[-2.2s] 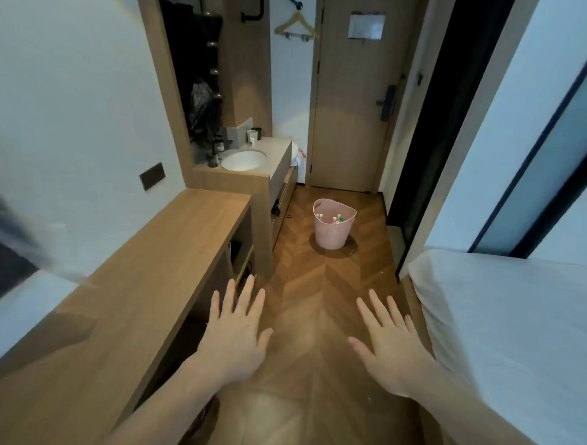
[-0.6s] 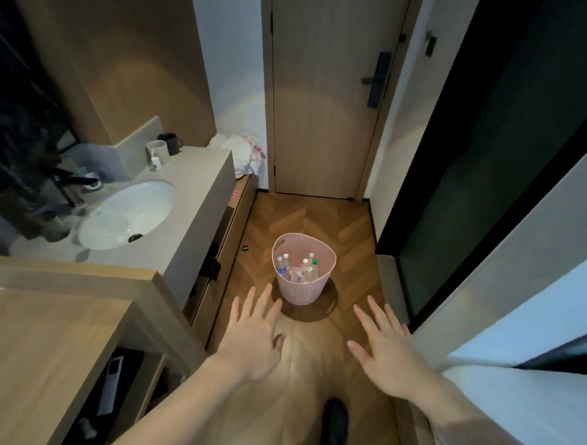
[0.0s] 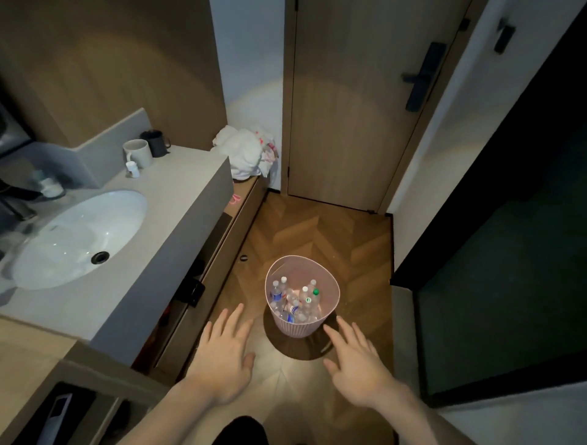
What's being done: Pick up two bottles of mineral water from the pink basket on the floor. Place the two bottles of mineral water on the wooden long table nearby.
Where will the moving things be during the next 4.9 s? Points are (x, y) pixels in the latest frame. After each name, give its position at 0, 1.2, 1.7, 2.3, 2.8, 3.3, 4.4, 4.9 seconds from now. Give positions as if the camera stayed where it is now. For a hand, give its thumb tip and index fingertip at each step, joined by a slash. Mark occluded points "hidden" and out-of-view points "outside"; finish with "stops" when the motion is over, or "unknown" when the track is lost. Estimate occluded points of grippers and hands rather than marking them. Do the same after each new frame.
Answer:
blue-label water bottle: hidden (287, 311) (287, 311) (291, 310) (279, 285) (258, 242) (127, 415) hidden
blue-label water bottle: hidden (298, 299) (298, 299) (297, 299) (299, 270) (287, 222) (160, 335) outside
left hand: (258, 343)/(255, 309) (282, 287)/(281, 282) (283, 315)/(286, 308) (290, 311)/(290, 313) (281, 290)/(282, 287) (260, 240)/(258, 240) (89, 415)/(77, 426) unknown
right hand: (325, 351)/(326, 316) (305, 296)/(303, 296) (300, 314)/(302, 312) (300, 311)/(300, 309) (300, 279)/(302, 278) (298, 232)/(297, 228) (136, 328)/(137, 323) outside

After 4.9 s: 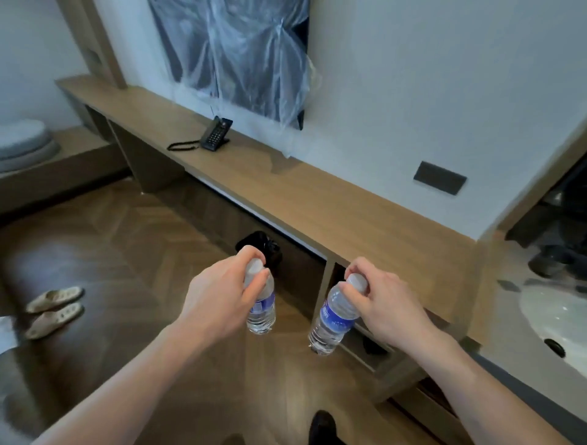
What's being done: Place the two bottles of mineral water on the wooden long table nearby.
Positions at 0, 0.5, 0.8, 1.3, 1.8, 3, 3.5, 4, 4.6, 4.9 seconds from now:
blue-label water bottle: (260, 301) (200, 198) (171, 167) (124, 128) (118, 104) (66, 76) (77, 69) (89, 69) (104, 77) (105, 79)
blue-label water bottle: (336, 317) (257, 199) (221, 159) (170, 127) (160, 107) (104, 77) (110, 73) (117, 75) (120, 81) (120, 82)
left hand: (265, 266)/(262, 264) (191, 173)/(188, 175) (161, 143)/(157, 144) (117, 106)/(115, 108) (114, 83)/(111, 85) (63, 59)/(63, 60) (74, 53)/(73, 55) (87, 56)/(85, 57) (103, 66)/(101, 66) (103, 66)/(104, 67)
right hand: (338, 282)/(347, 282) (253, 183)/(260, 179) (215, 143)/(222, 141) (167, 111)/(173, 110) (155, 92)/(160, 92) (99, 63)/(103, 63) (103, 62)/(107, 61) (111, 63)/(113, 62) (115, 68)/(118, 68) (113, 69)/(117, 69)

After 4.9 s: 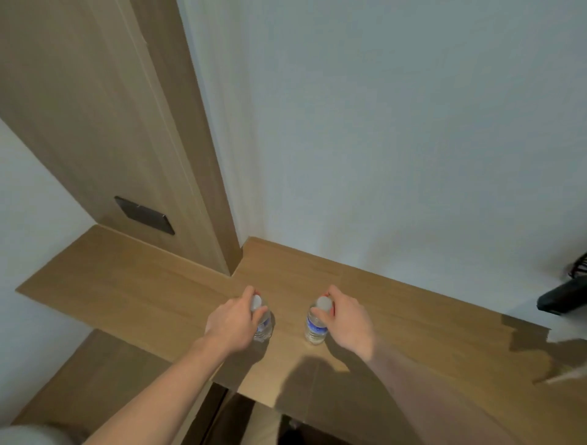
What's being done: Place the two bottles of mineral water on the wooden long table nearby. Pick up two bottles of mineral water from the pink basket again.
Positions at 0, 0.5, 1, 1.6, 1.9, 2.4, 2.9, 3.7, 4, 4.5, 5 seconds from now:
left hand: (264, 302)/(257, 295) (269, 338)/(268, 310) outside unknown
right hand: (311, 307)/(323, 304) (349, 343)/(356, 305) outside unknown

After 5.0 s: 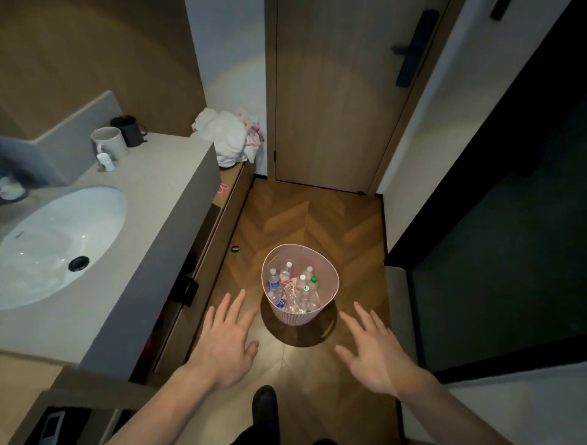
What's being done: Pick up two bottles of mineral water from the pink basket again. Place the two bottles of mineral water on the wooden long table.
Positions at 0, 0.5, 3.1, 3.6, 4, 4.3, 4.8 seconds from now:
blue-label water bottle: (274, 283) (274, 283) (275, 284) (273, 262) (258, 251) (253, 275) outside
blue-label water bottle: (278, 301) (278, 301) (294, 291) (303, 241) (294, 223) (278, 227) (210, 401)
left hand: (262, 335)/(258, 297) (279, 269)/(279, 249) (276, 281)/(277, 276) (276, 257)/(272, 253) (264, 242)/(260, 236) (251, 265)/(244, 256) outside
right hand: (333, 338)/(341, 304) (329, 271)/(332, 253) (298, 293)/(296, 292) (307, 246)/(306, 243) (298, 228)/(295, 225) (271, 231)/(271, 225) (190, 401)/(183, 411)

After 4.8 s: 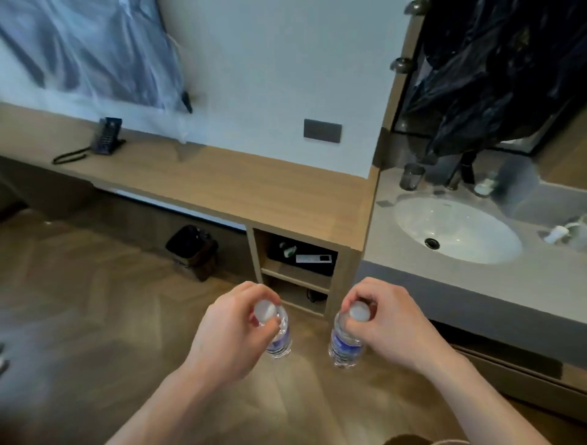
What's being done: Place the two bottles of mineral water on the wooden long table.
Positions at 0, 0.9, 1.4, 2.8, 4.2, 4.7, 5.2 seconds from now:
blue-label water bottle: (274, 330) (44, 216) outside outside outside outside outside
blue-label water bottle: (348, 338) (143, 219) (87, 170) outside outside outside outside
left hand: (278, 319)/(280, 308) (43, 203)/(40, 193) outside outside outside outside outside
right hand: (349, 322)/(345, 316) (108, 188)/(105, 183) (50, 139)/(46, 135) outside outside outside outside

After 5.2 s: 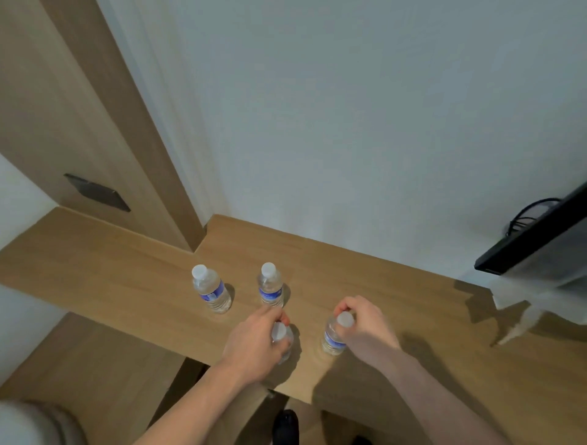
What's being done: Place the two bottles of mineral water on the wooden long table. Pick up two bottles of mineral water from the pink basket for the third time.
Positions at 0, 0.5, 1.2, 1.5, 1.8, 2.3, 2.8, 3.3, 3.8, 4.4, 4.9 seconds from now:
left hand: (289, 338)/(286, 325) (312, 353)/(314, 322) outside outside unknown
right hand: (339, 324)/(337, 319) (378, 361)/(387, 317) outside unknown

